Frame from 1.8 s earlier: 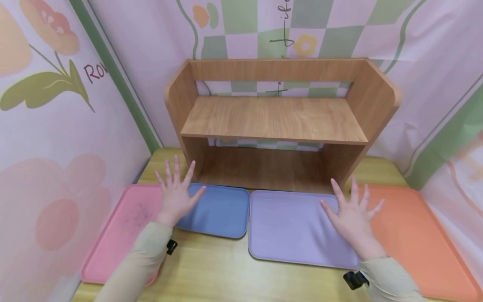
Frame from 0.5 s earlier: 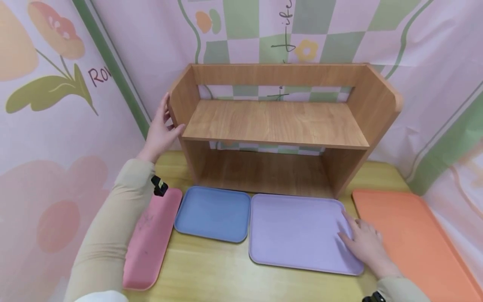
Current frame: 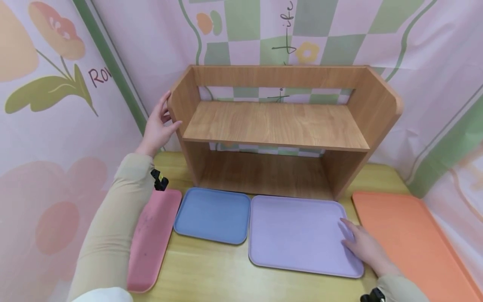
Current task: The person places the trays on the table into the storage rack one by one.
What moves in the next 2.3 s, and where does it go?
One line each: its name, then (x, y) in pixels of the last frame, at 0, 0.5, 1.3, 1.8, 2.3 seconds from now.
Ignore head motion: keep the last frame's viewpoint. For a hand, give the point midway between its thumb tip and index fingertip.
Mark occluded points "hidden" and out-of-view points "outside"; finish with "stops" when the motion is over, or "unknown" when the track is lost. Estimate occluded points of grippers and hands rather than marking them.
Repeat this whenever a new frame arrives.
purple tray: (302, 234) (301, 234) (304, 233) (305, 230) (309, 220)
right hand: (352, 229) (354, 231) (357, 226) (361, 220) (373, 213)

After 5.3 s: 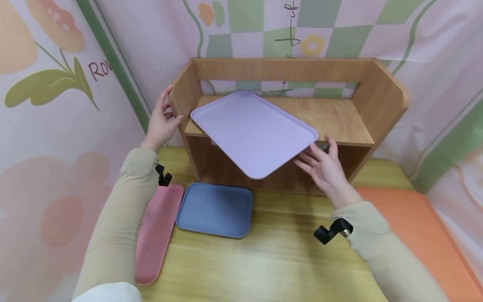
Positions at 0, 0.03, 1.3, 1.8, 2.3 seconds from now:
purple tray: (252, 129) (252, 129) (239, 137) (229, 129) (225, 124)
right hand: (328, 138) (329, 137) (298, 156) (279, 154) (269, 147)

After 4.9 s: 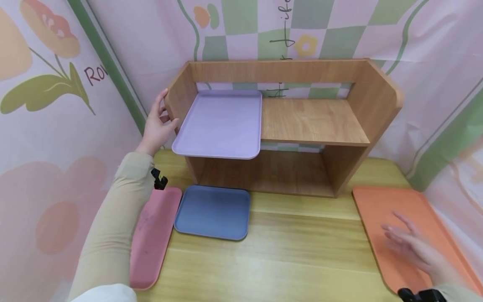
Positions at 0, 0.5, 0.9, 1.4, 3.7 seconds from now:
right hand: (404, 222) (439, 231) (437, 248) (434, 248) unknown

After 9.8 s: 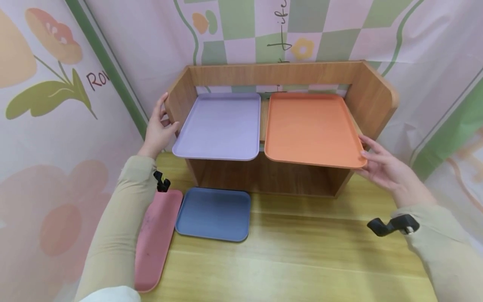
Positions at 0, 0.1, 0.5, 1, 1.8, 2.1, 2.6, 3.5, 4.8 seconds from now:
small blue tray: (214, 214) (214, 214) (214, 214) (214, 214) (214, 214) (214, 214) (214, 214) (214, 215) (235, 215)
right hand: (370, 145) (370, 144) (373, 145) (376, 150) (333, 186) (307, 199) (272, 210) (258, 212) (279, 208)

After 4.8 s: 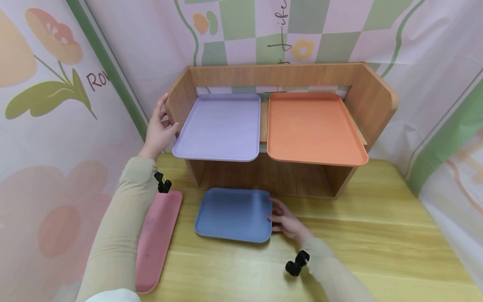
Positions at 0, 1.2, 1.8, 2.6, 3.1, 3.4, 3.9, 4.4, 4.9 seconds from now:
small blue tray: (235, 215) (261, 187) (260, 187) (235, 183) (228, 178) stops
right hand: (279, 208) (294, 202) (299, 199) (268, 202) (264, 198) (266, 194) (271, 196) (313, 203) (382, 176)

